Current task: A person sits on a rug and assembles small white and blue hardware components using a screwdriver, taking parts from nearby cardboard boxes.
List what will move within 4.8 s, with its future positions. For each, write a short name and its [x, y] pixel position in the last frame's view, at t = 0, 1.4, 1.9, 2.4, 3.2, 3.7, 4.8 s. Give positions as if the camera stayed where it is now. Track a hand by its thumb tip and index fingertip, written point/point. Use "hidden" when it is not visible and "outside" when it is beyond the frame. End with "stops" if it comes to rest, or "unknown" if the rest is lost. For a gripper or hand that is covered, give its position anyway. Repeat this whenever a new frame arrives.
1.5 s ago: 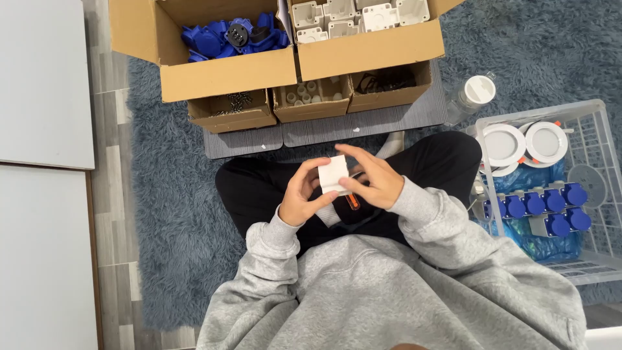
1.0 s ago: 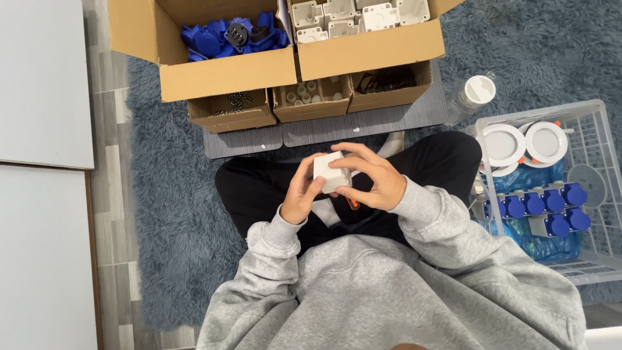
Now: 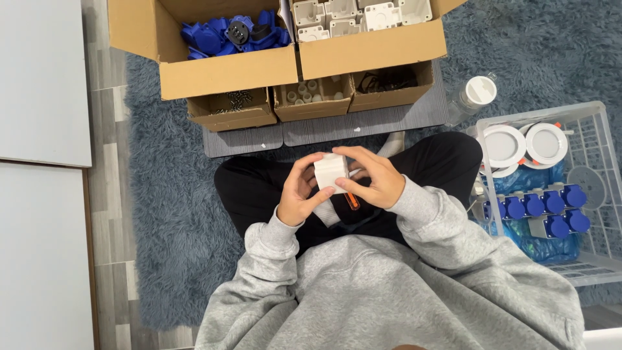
left hand: [336, 191]/[322, 156] [325, 179]/[324, 153] [333, 191]/[323, 152] [336, 193]/[326, 159] [323, 185]/[318, 152] [333, 190]/[329, 164] [342, 176]/[339, 162]
right hand: [340, 181]/[335, 150] [340, 186]/[331, 173] [340, 191]/[337, 157] [348, 177]/[342, 155] [334, 186]/[331, 155] [338, 190]/[326, 168] unknown

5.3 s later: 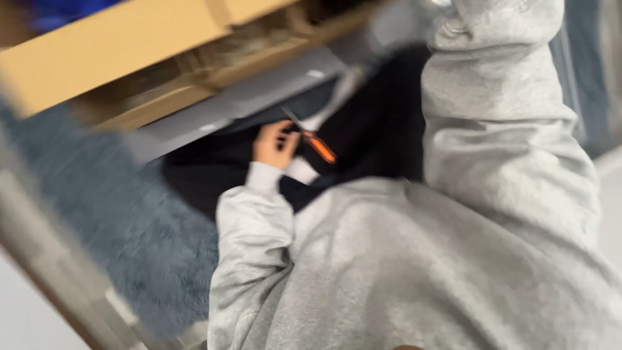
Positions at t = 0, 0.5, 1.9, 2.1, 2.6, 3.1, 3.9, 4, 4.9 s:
white socket box with blue cap: [518, 127] [518, 127] [422, 37] [276, 85] [249, 95] [251, 94] [252, 88] [252, 91] [242, 75]
left hand: [296, 134]/[289, 123] [296, 137]/[292, 123] [282, 113]/[277, 95] [255, 95]/[247, 63] [248, 91]/[246, 75] [262, 80]/[241, 94] [254, 88]/[252, 71] [249, 90]/[250, 75] [272, 84]/[256, 57]

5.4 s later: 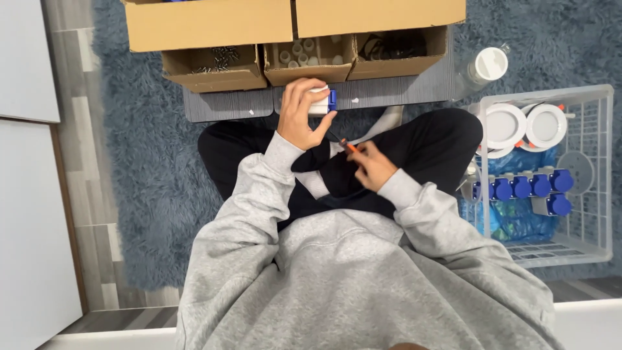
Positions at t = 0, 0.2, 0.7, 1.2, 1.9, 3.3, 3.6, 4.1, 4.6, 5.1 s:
orange-handled screwdriver: [347, 146] [349, 134] [409, 115] [402, 111] [397, 121] stops
right hand: [356, 172]/[350, 160] [355, 148]/[356, 142] [458, 112]/[458, 106] [451, 108]/[450, 102] [432, 105]/[424, 110] [423, 117]/[419, 106] [421, 118]/[423, 105] [423, 114]/[426, 100] [425, 112]/[424, 106] [425, 110]/[422, 105]

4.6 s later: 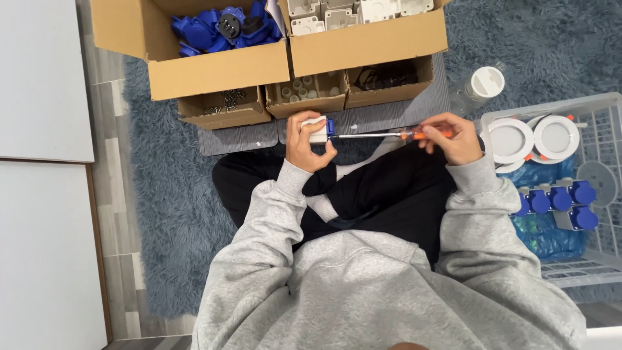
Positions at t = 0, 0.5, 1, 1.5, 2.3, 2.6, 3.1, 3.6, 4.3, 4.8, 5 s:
left hand: [330, 139]/[325, 122] [330, 139]/[325, 122] [329, 139]/[324, 122] [330, 137]/[325, 121] [264, 108]/[265, 109] [268, 111]/[264, 113] [327, 135]/[319, 111] [325, 142]/[324, 126] [332, 137]/[328, 125] [330, 131]/[327, 125] [328, 131]/[328, 126]
right hand: [425, 128]/[424, 122] [425, 126]/[423, 121] [423, 133]/[419, 131] [418, 136]/[416, 133] [436, 134]/[431, 127] [434, 136]/[429, 123] [451, 127]/[444, 119] [442, 124]/[438, 120] [433, 126]/[425, 126] [430, 122]/[418, 127] [422, 133]/[423, 122]

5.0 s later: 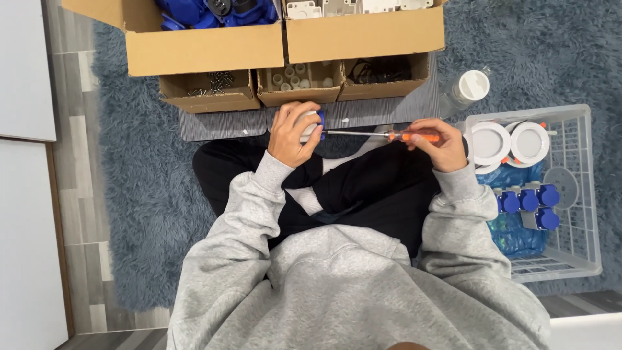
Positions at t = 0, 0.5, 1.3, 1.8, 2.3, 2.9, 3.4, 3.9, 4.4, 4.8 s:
orange-handled screwdriver: [386, 135] [387, 135] [388, 132] [389, 133] [390, 132] [390, 134] [389, 136] [389, 133] [393, 135] [417, 142]
left hand: [322, 127]/[321, 121] [322, 125]/[322, 120] [322, 125]/[323, 120] [324, 129]/[323, 120] [322, 133]/[323, 120] [323, 133]/[323, 120] [322, 132]/[323, 121] [322, 130]/[323, 125] [324, 126]/[326, 126] [308, 114]/[311, 113]
right hand: [412, 137]/[413, 126] [415, 132]/[413, 124] [414, 137]/[414, 125] [410, 140]/[415, 127] [415, 138]/[419, 122] [415, 139]/[415, 127] [415, 134]/[410, 131] [406, 146]/[411, 131] [422, 136]/[416, 129] [450, 145]/[440, 138]

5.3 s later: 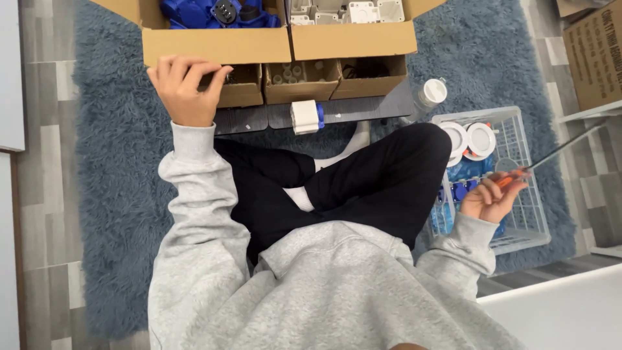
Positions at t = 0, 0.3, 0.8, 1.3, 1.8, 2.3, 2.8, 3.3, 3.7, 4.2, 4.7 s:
white socket box with blue cap: [307, 117] [307, 117] [307, 117] [307, 117] [307, 117] [307, 117] [342, 123] [317, 140] [312, 135] [330, 131] [322, 131]
orange-handled screwdriver: [539, 163] [553, 163] [532, 161] hidden hidden hidden hidden [401, 198] [393, 199] [384, 189] [389, 155]
left hand: [230, 65]/[220, 70] [227, 101]/[223, 107] [254, 180]/[248, 177] [259, 176]/[251, 168] [289, 167]/[277, 154] [324, 141]/[306, 131] [324, 141]/[316, 117] [314, 162]/[305, 137] [315, 169]/[310, 148] [327, 157]/[339, 125] [321, 143]/[331, 120]
right hand: [526, 186]/[524, 169] [540, 187]/[544, 166] [522, 171]/[520, 158] [470, 175]/[465, 166] [448, 182]/[447, 175] [436, 199]/[436, 194] [401, 200]/[402, 199] [393, 201]/[400, 200] [388, 202]/[393, 196] [403, 195]/[407, 188] [415, 163]/[418, 154]

